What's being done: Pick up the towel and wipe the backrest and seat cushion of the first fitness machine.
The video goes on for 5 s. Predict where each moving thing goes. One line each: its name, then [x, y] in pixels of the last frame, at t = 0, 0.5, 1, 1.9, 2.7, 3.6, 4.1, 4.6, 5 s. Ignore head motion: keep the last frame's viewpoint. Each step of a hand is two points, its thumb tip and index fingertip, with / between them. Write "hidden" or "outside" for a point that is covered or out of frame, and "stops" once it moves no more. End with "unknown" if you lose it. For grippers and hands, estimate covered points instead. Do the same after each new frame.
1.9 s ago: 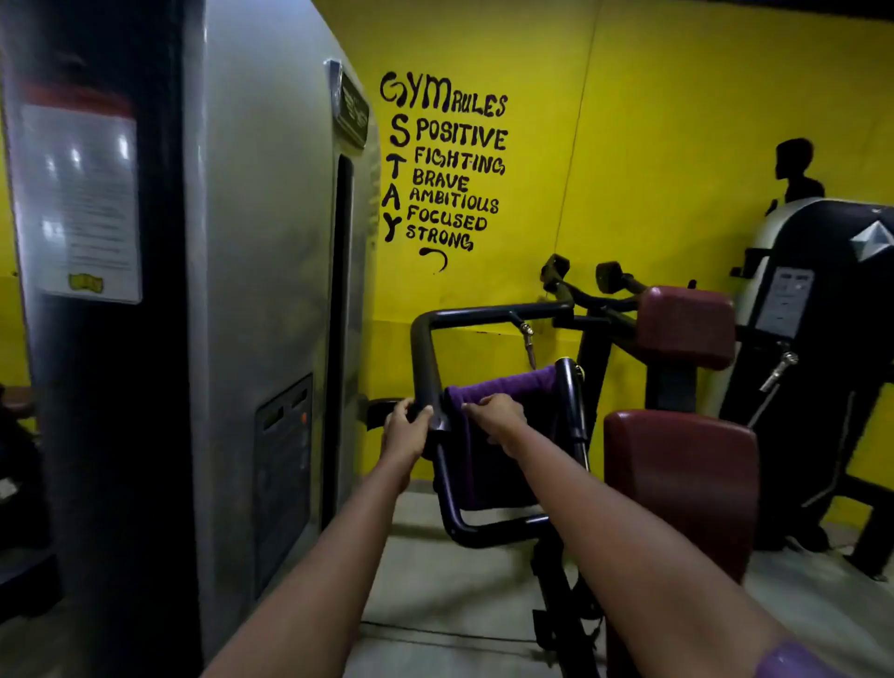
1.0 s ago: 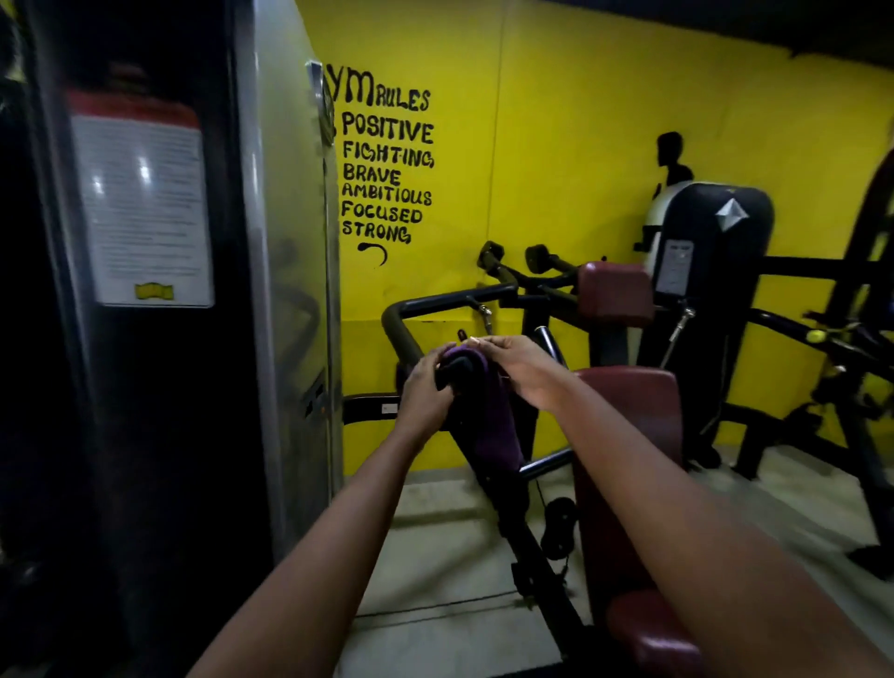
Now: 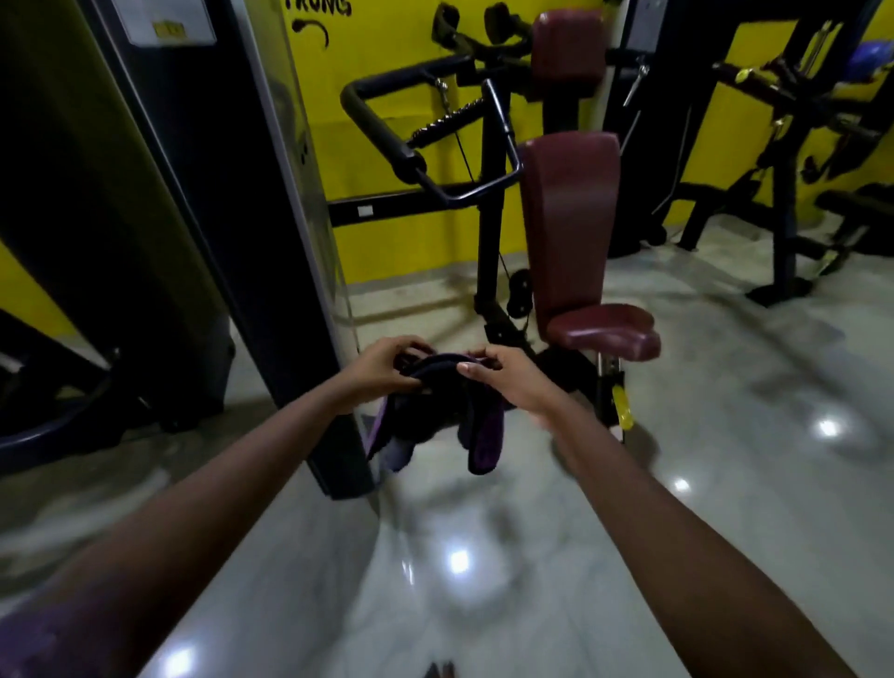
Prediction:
purple and black towel: [439, 408] [503, 532] [536, 470] [546, 354] [652, 334] [599, 284] [588, 223] [585, 162] [557, 152]
left hand: [420, 392]/[426, 372] [499, 467]/[532, 438] [501, 438]/[526, 391] [549, 341]/[574, 303] [642, 303]/[627, 324] [588, 254]/[578, 265] [596, 221]/[585, 229] [534, 145]/[520, 150] [527, 123]/[522, 141]
right hand: [458, 372]/[453, 369] [554, 440]/[558, 448] [579, 439]/[577, 429] [572, 344]/[581, 322] [679, 315]/[656, 329] [625, 261]/[626, 279] [598, 212]/[570, 235] [599, 144]/[596, 146] [535, 154]/[541, 136]

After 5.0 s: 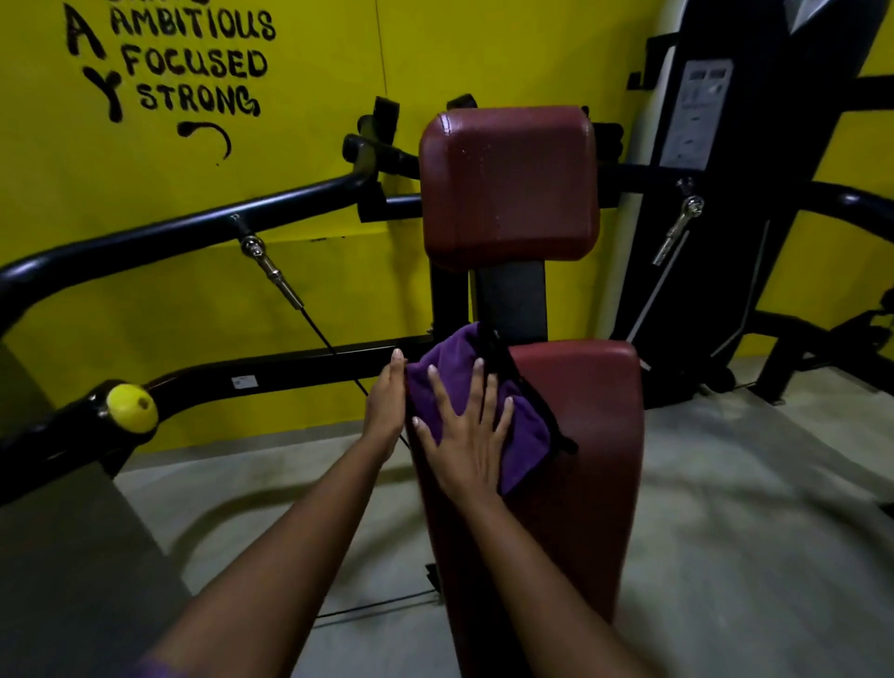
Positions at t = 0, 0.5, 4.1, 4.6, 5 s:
purple and black towel: [479, 405] [577, 384] [563, 675] [619, 566] [602, 378]
left hand: [406, 343]/[418, 359] [473, 346]/[446, 374] [513, 567]/[547, 535] [540, 485]/[546, 441] [507, 380]/[487, 355]
right hand: [424, 410]/[446, 364] [523, 360]/[551, 340] [585, 673]/[581, 677] [643, 546]/[626, 541] [574, 355]/[579, 338]

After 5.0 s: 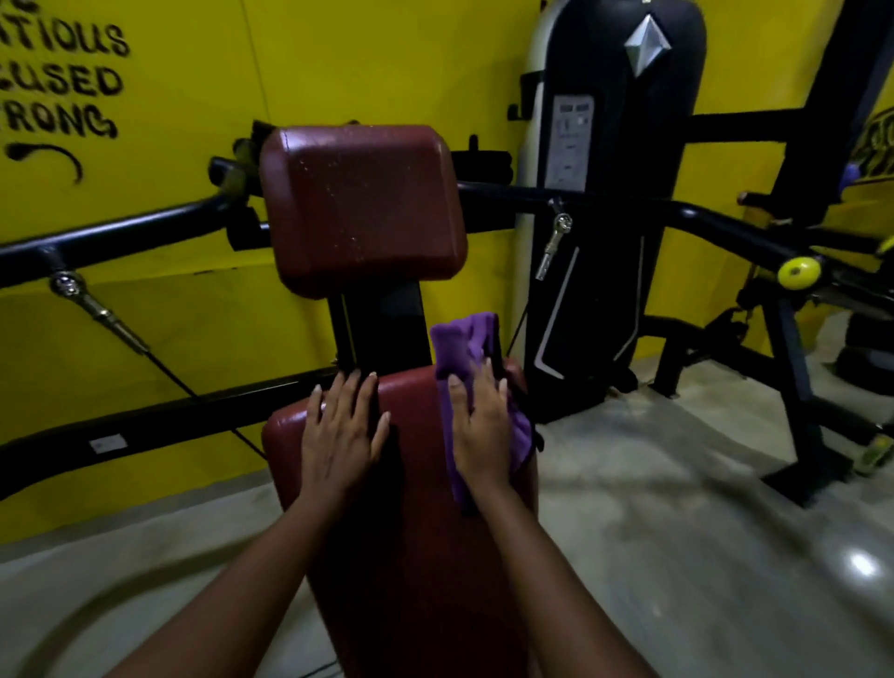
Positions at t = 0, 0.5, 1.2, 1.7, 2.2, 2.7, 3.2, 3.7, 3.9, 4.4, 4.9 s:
purple and black towel: [478, 398] [488, 390] [522, 418] [529, 538] [529, 590] [527, 607] [541, 658] outside outside [307, 574] [326, 455]
left hand: [384, 411]/[365, 386] [384, 418]/[361, 380] [476, 483]/[493, 437] [484, 497]/[501, 446] [488, 626]/[514, 579] [485, 639]/[513, 597] [494, 646]/[517, 603] [440, 634]/[477, 622] [375, 658]/[410, 614] [309, 497]/[239, 520] [384, 395]/[326, 374]
right hand: [444, 377]/[455, 358] [420, 371]/[437, 354] [527, 387]/[533, 385] [542, 508]/[541, 516] [540, 563]/[526, 566] [540, 585]/[533, 578] [560, 639]/[566, 636] [442, 649]/[412, 652] [405, 656]/[378, 651] [417, 459]/[401, 416] [417, 419]/[400, 383]

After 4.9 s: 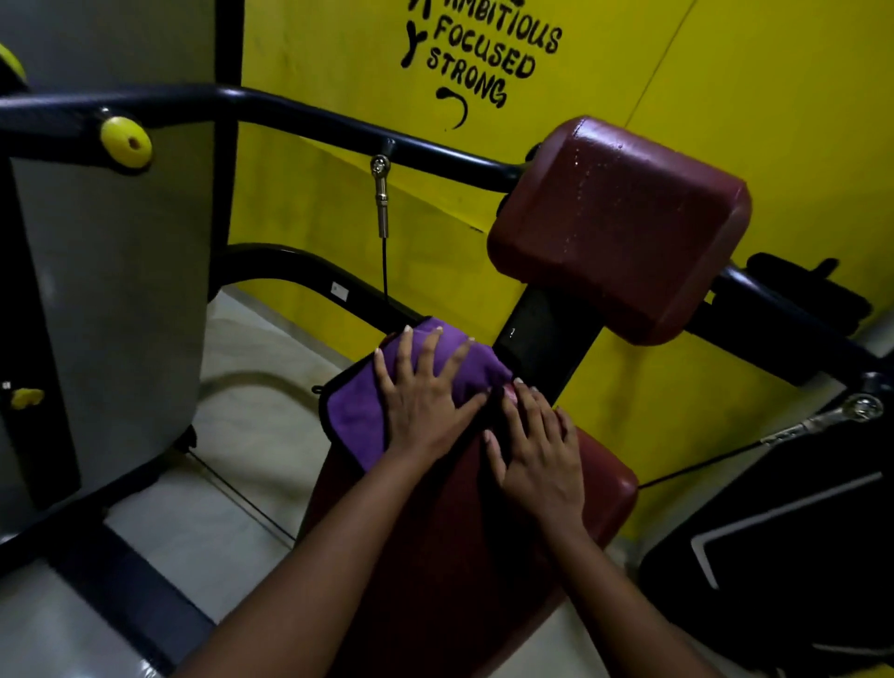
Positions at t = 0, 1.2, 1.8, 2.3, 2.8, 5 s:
purple and black towel: [405, 389] [293, 556] [280, 599] [274, 616] [267, 616] hidden
left hand: [484, 388]/[460, 334] [305, 488]/[322, 521] [280, 537]/[300, 554] [277, 555]/[293, 567] [261, 554]/[280, 563] [351, 481]/[364, 447]
right hand: [492, 434]/[508, 394] [379, 474]/[377, 421] [376, 569]/[350, 529] [371, 581]/[347, 540] [372, 582]/[348, 537] unknown

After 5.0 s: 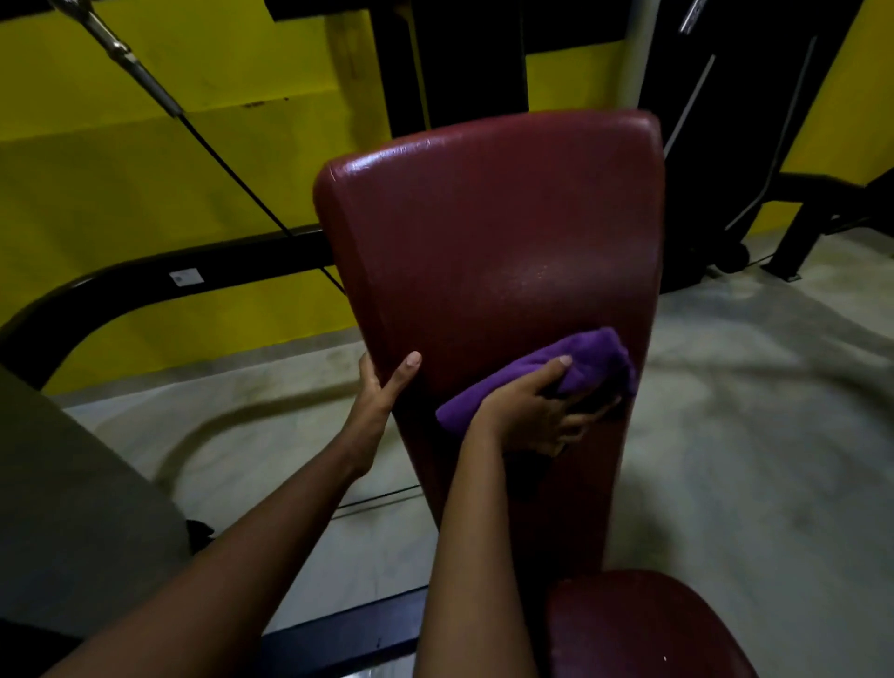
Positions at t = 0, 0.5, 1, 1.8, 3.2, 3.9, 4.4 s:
purple and black towel: hidden hidden [559, 468] [509, 527] outside outside outside

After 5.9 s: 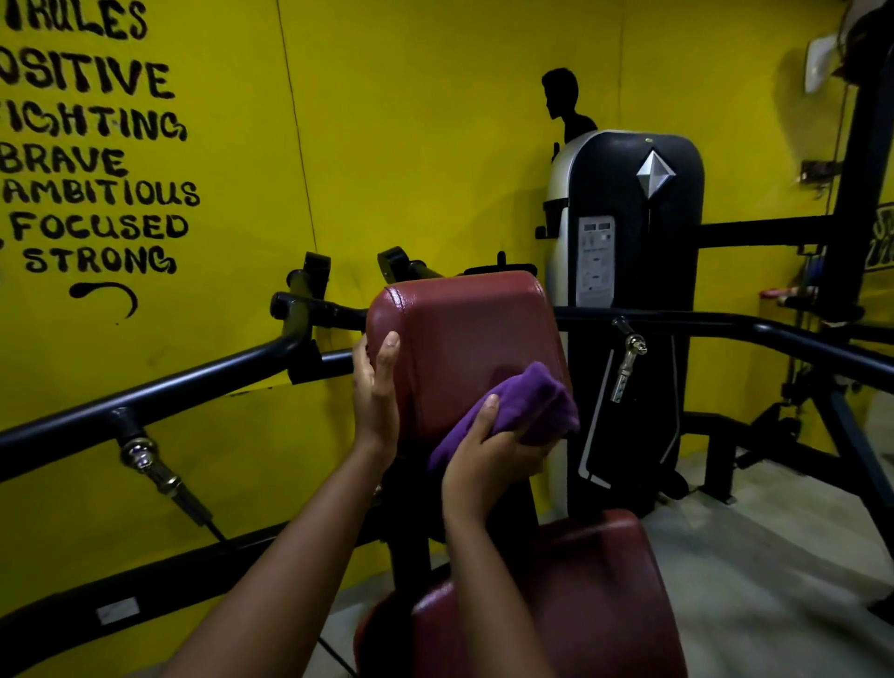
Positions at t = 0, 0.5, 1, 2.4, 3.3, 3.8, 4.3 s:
purple and black towel: [514, 415] [427, 348] [434, 350] [493, 479] hidden hidden outside
left hand: [389, 327]/[391, 328] [322, 372]/[364, 355] [327, 342]/[378, 340] [383, 420]/[376, 413] unknown
right hand: [477, 397]/[526, 396] [372, 370]/[369, 318] [381, 361]/[379, 314] [481, 468]/[466, 400] unknown

